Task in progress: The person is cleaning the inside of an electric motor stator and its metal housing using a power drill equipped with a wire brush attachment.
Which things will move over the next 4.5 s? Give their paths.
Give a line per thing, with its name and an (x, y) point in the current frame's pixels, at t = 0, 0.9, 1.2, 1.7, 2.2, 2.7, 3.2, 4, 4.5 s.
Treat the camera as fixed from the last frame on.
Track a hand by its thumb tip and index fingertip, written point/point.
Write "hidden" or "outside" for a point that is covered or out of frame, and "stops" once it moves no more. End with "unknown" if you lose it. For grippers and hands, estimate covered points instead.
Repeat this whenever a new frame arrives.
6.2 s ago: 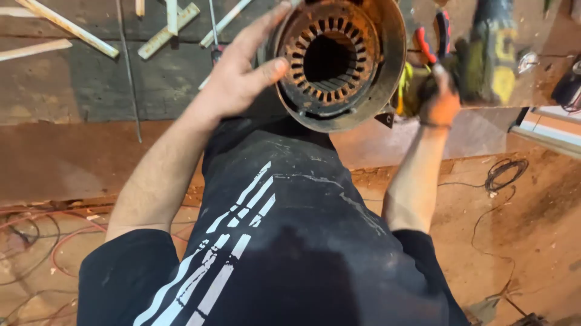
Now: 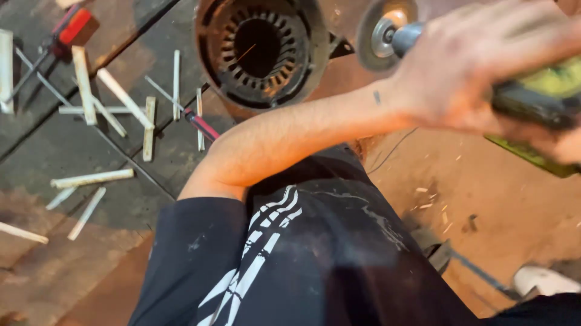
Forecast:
yellow and black cordless drill with wire brush: (504, 86) (455, 68) (493, 75) (427, 57) (419, 66) (414, 65) (416, 56) (387, 55) (400, 64)
left hand: (534, 138)/outside (325, 97)/(312, 78) (435, 87)/(444, 56) (470, 93)/(458, 45) (450, 94)/(438, 48) (446, 96)/(437, 45) (445, 93)/(440, 47) (400, 81)/(420, 38) (422, 93)/(435, 46)

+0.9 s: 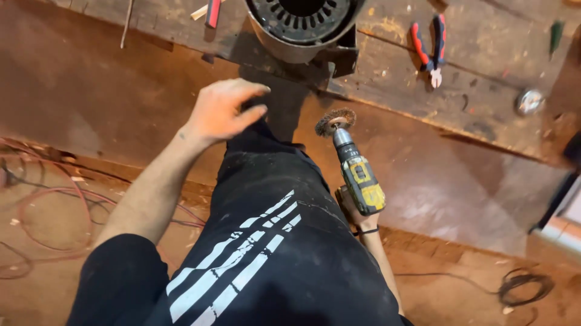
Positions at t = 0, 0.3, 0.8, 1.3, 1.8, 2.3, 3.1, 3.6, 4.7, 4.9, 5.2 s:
yellow and black cordless drill with wire brush: (360, 177) (370, 197) (342, 149) (335, 151) (332, 147) (337, 143) (325, 127) (328, 141) (338, 131) (350, 125) (354, 123)
left hand: (267, 114)/(269, 94) (322, 164)/(337, 149) (338, 186)/(356, 155) (328, 178)/(346, 147) (325, 176)/(347, 144) (326, 174)/(347, 148) (312, 145)/(345, 134) (320, 166)/(350, 147) (346, 158)/(357, 127) (360, 151)/(371, 119) (358, 149)/(377, 120)
right hand: (344, 187)/(350, 185) (342, 181)/(347, 177) (336, 165)/(340, 157) (340, 170)/(345, 164) (334, 166)/(338, 155) (327, 168)/(333, 158) (317, 157)/(333, 149) (330, 165)/(339, 157) (354, 141)/(358, 126) (367, 136)/(367, 118) (356, 148)/(363, 128)

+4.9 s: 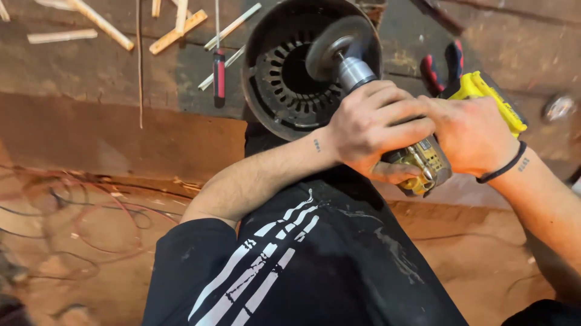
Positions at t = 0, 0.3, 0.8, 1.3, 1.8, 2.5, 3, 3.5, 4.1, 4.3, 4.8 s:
yellow and black cordless drill with wire brush: (392, 131) (395, 124) (372, 134) (347, 106) (328, 82) (386, 38) (387, 39) (392, 40) (411, 54) (436, 77) (445, 23)
left hand: (418, 174)/(428, 126) (415, 174)/(437, 125) (342, 208)/(361, 174) (325, 177)/(342, 152) (343, 150)/(352, 116) (410, 77)/(393, 53) (417, 62)/(398, 47) (435, 62)/(415, 49) (346, 73)/(350, 57) (267, 66)/(262, 47) (265, 61)/outside
right hand: (416, 136)/(411, 111) (403, 154)/(407, 124) (345, 170)/(356, 155) (330, 154)/(344, 142) (347, 132)/(361, 120) (402, 65)/(410, 34) (408, 57)/(414, 24) (426, 43)/(430, 19) (427, 49)/(431, 24) (415, 74)/(426, 56) (406, 37)/(429, 11)

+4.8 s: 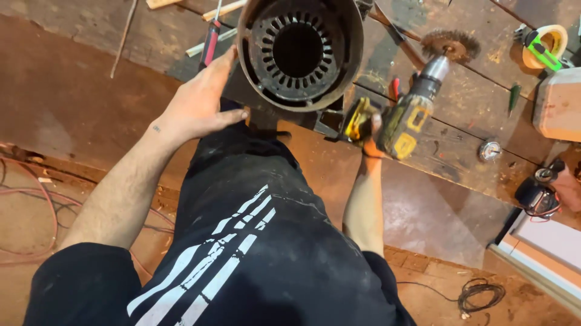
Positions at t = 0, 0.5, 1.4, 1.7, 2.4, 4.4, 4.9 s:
rusty cylindrical motor housing with stator: (299, 51) (299, 51) (300, 122) (309, 107) (333, 135) (319, 73) (309, 79)
yellow and black cordless drill with wire brush: (409, 118) (408, 123) (423, 122) stops
left hand: (243, 117)/(231, 46) (236, 115)/(233, 26) (282, 56)/(312, 61) (294, 28)/(299, 38) (275, 109)/(281, 100) outside (255, 130)/(254, 117)
right hand: (374, 116)/(396, 100) (374, 119)/(391, 114) (262, 173)/(322, 163) (272, 172)/(331, 157) (341, 168)/(358, 126) (362, 127)/(369, 108) (354, 109)/(350, 102)

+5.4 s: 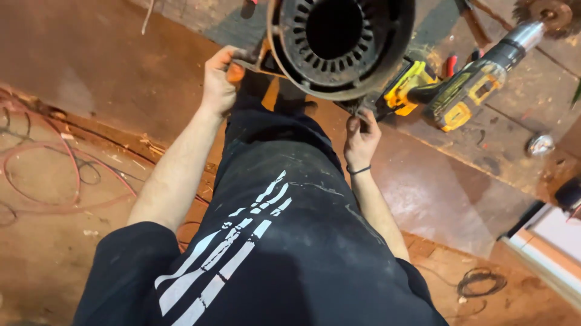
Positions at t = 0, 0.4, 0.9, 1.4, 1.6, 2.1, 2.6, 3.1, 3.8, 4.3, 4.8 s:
rusty cylindrical motor housing with stator: (336, 38) (326, 47) (319, 38) (331, 27) (324, 29) (380, 62) (380, 62) (302, 37) outside outside outside
yellow and black cordless drill with wire brush: (468, 91) (468, 91) (466, 100) (464, 108) (469, 109) (440, 91) (421, 80) stops
left hand: (243, 67)/(249, 62) (245, 70)/(244, 60) (241, 81)/(243, 68) (246, 60)/(238, 64) (238, 55)/(242, 53) (318, 110)/(309, 95) (322, 118)/(319, 102) (207, 66)/(190, 39) (226, 19)/(225, 19) outside unknown
right hand: (354, 117)/(353, 115) (354, 102)/(352, 94) (327, 157)/(336, 150) (421, 117)/(454, 112) (418, 115)/(456, 102) (406, 111)/(426, 98) (380, 148)/(390, 137) (324, 136)/(332, 111) (328, 77)/(323, 84) (377, 3)/(365, 38) outside

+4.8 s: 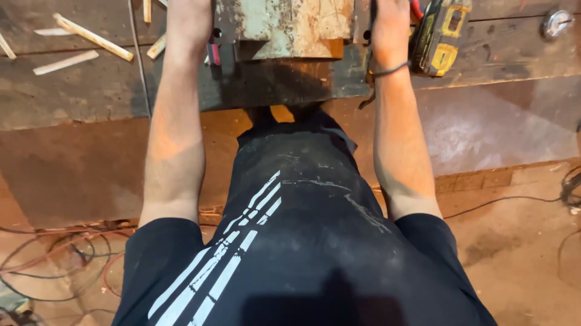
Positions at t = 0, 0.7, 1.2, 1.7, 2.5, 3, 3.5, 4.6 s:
rusty cylindrical motor housing with stator: (292, 25) outside outside outside outside outside outside (404, 48)
right hand: outside/(375, 3) (348, 149)/(350, 145) (327, 134)/(325, 133) (425, 146)/(422, 147) outside outside outside outside

